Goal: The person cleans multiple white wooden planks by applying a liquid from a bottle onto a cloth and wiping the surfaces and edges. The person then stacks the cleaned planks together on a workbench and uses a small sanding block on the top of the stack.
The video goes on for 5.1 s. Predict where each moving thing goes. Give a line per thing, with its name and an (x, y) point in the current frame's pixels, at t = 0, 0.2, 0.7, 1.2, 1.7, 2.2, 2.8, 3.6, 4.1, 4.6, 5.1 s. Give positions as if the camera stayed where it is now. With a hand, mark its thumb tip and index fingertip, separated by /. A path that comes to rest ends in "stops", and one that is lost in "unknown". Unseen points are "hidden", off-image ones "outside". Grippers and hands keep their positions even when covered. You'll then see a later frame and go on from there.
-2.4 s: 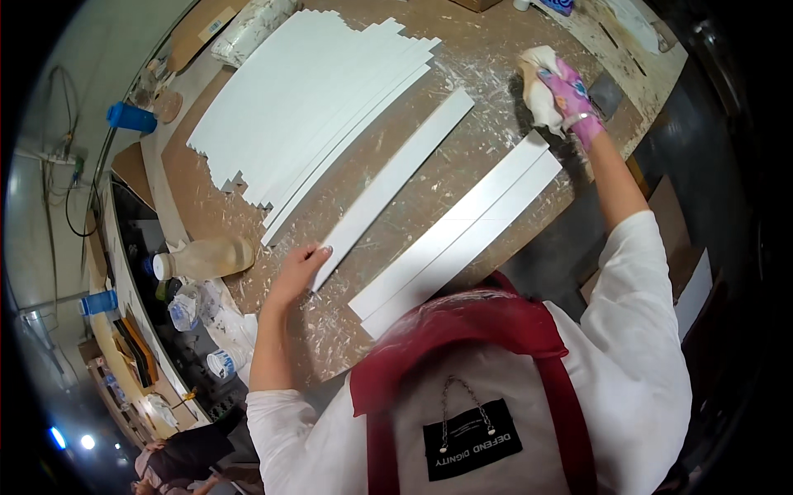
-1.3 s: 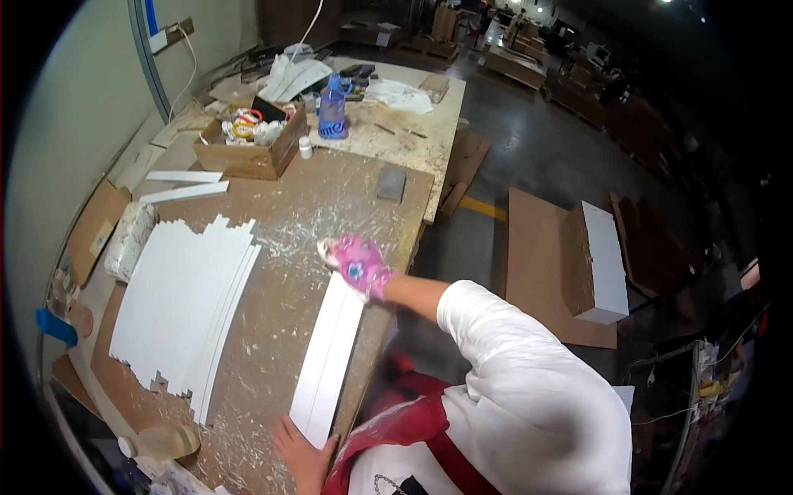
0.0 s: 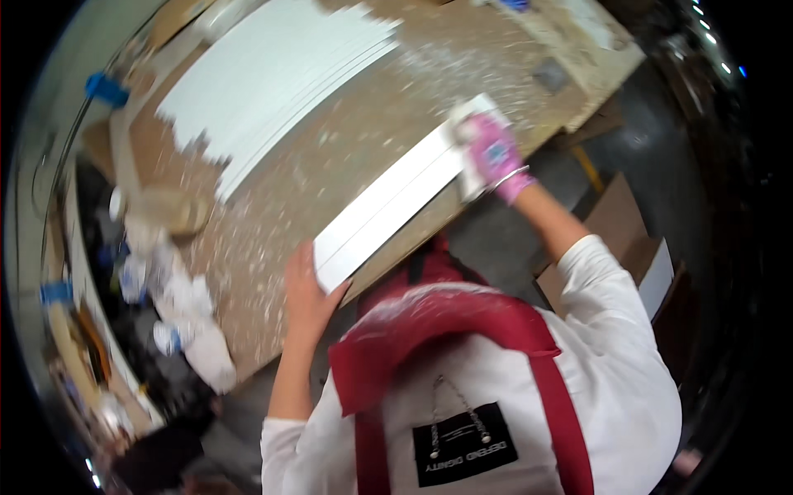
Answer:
stained white cloth: (468, 148) (339, 241) (328, 270) (322, 254) (368, 217) (376, 215) (434, 162) (354, 221) (327, 246) (465, 119) (505, 116)
right hand: (452, 155)/(445, 145) (367, 235)/(359, 225) (342, 270)/(324, 260) (338, 262)/(324, 251) (391, 209)/(387, 194) (392, 216)/(385, 203) (432, 163)/(429, 143) (361, 231)/(358, 227) (344, 248)/(336, 240) (446, 109)/(442, 106) (497, 104)/(495, 96)

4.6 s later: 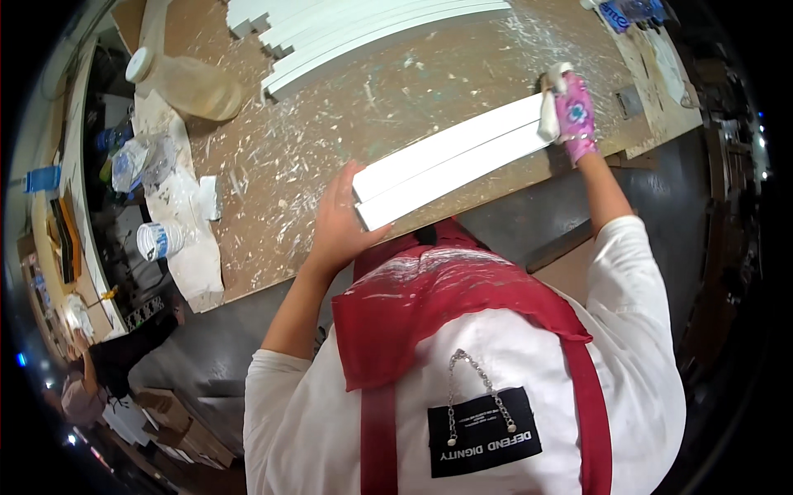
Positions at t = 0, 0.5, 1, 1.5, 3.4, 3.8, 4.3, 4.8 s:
stained white cloth: (551, 105) (581, 119) (579, 133) (583, 134) (500, 85) (614, 119) (427, 127) (418, 128)
clear bottle with white cap: (190, 85) (190, 85) (190, 85) (190, 85) (190, 85) (190, 85) (193, 75) (307, 101)
left hand: (383, 226)/(349, 165) (372, 228)/(355, 170) (368, 232)/(365, 194) (382, 242)/(394, 222) (396, 186)/(388, 146) (296, 144)/(262, 108) (213, 79)/(190, 75) (302, 112)/(336, 65)
right hand: (538, 88)/(535, 83) (580, 106)/(579, 98) (583, 114)/(583, 106) (587, 120)/(585, 110) (509, 99)/(515, 90) (635, 108)/(617, 98) (455, 97)/(418, 86) (439, 125)/(418, 82)

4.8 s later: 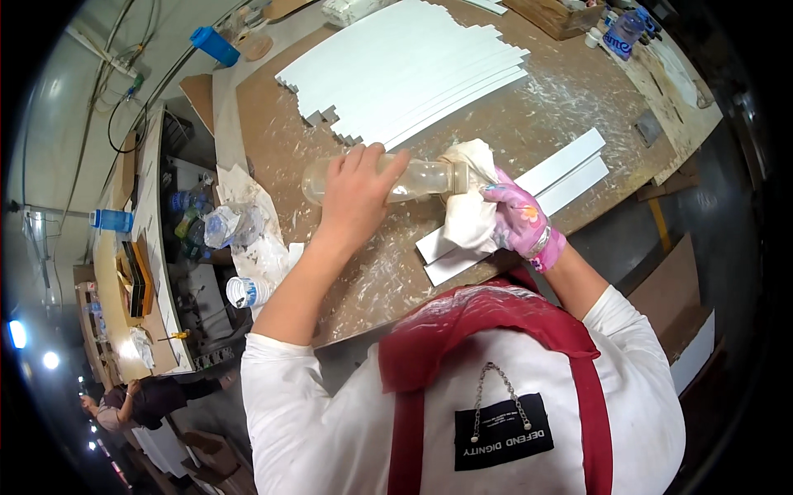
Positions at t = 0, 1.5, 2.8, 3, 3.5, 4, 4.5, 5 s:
stained white cloth: (471, 198) (474, 192) (623, 152) (622, 160) (485, 137) (518, 119) (574, 115) (569, 120)
clear bottle with white cap: (384, 181) (276, 170) stops
white wooden plank: (523, 183) (523, 183) (517, 190) (513, 185) (483, 164) (467, 154) (446, 139) (441, 131)
left hand: (380, 189)/(403, 152) (420, 263)/(378, 217) (434, 263)/(431, 232) (433, 254)/(427, 233) (412, 191)/(426, 204) (385, 195)/(402, 203) (349, 191)/(358, 186) (434, 267)/(420, 232)
right hand: (486, 193)/(467, 159) (492, 210)/(472, 183) (629, 139)/(623, 124) (634, 153)/(630, 134) (507, 158)/(491, 142) (513, 122)/(508, 115) (580, 112)/(570, 96) (583, 124)/(579, 108)

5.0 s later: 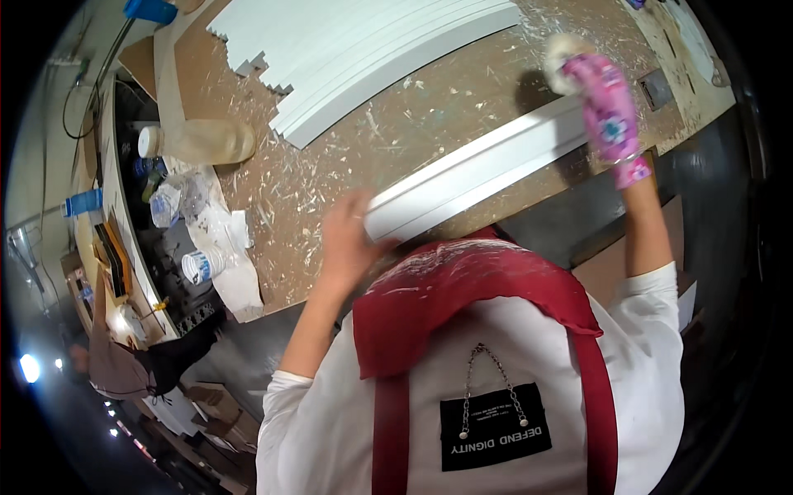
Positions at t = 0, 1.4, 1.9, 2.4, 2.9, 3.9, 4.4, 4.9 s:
stained white cloth: (565, 64) (629, 90) (371, 207) (462, 136) (502, 91) (553, 41) (562, 40) (499, 59)
white wooden plank: (477, 155) (481, 141) (462, 154) (452, 157) (474, 146) (507, 133) (493, 122) (462, 132)
left hand: (386, 227)/(368, 188) (396, 219)/(378, 185) (388, 226)/(341, 187) (385, 229)/(350, 190) (421, 202)/(406, 162) (457, 160)/(480, 185) (447, 157)/(470, 175) (382, 229)/(376, 209)
right hand: (582, 72)/(580, 52) (623, 68)/(627, 58) (393, 220)/(380, 215) (471, 145)/(459, 129) (523, 102)/(508, 88) (528, 59)/(524, 46) (561, 30)/(554, 23) (518, 65)/(511, 67)

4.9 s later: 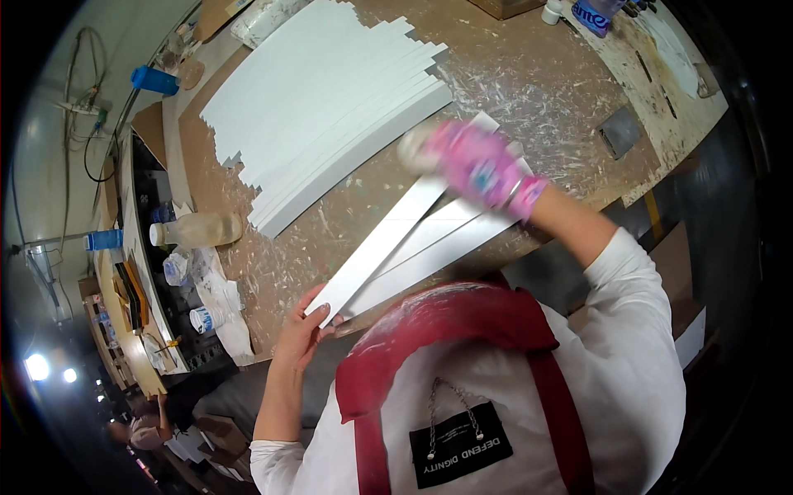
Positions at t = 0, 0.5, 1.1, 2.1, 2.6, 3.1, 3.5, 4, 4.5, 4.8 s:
stained white cloth: (424, 148) (458, 146) (270, 259) (514, 193) (514, 170) (433, 227) (441, 246) (360, 281) (360, 266) (361, 286)
white wooden plank: (396, 223) (364, 210) (379, 182) (359, 161) stops
left hand: (328, 309)/(330, 290) (296, 276)/(296, 263) (306, 267)/(301, 247) (378, 300)/(353, 262) (382, 295)/(355, 258) (362, 309)/(338, 268) (363, 310)/(334, 269) (363, 309)/(330, 269) (359, 313)/(319, 273) (357, 316)/(324, 280)
right hand: (442, 152)/(439, 153) (448, 134)/(443, 125) (306, 275)/(278, 262) (516, 180)/(508, 171) (491, 176)/(491, 158) (433, 239)/(424, 221) (431, 245)/(434, 227) (359, 295)/(353, 279) (355, 289)/(338, 275) (375, 301)/(368, 285)

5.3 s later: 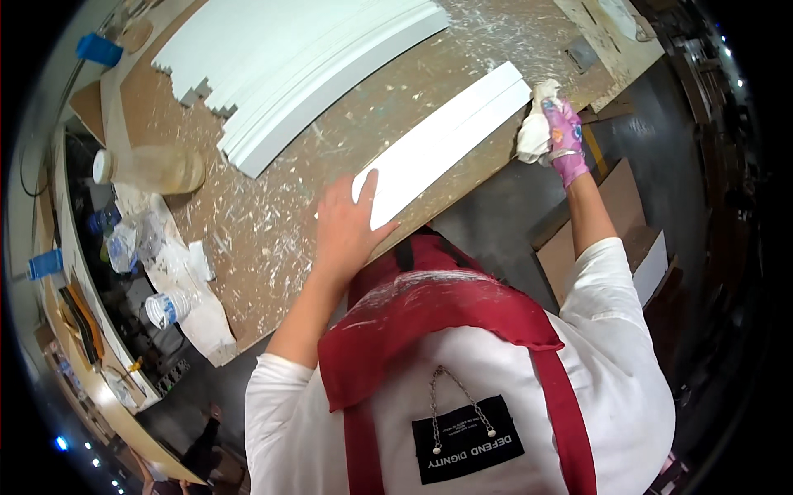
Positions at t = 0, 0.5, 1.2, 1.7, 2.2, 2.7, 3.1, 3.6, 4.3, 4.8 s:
stained white cloth: (537, 124) (537, 129) (468, 78) (482, 99) (512, 70) (530, 64) (347, 178) (329, 217) (326, 214) (387, 164)
white wooden plank: (431, 129) (430, 139) (434, 126) (434, 126) (434, 126) (434, 126) (403, 136) (389, 155) stops
left hand: (391, 224)/(368, 172) (362, 205)/(348, 181) (372, 198)/(362, 162) (370, 200)/(359, 161) (374, 197)/(363, 157) (363, 213)/(331, 165) (337, 230)/(311, 198) (343, 226)/(290, 190) (342, 225)/(291, 188) (351, 225)/(300, 186)
right hand: (545, 99)/(543, 94) (553, 107)/(550, 103) (462, 88)/(462, 71) (483, 77)/(472, 60) (510, 52)/(505, 46) (540, 47)/(539, 29) (364, 199)/(356, 185) (344, 221)/(333, 212) (346, 229)/(324, 202) (365, 165)/(357, 160)

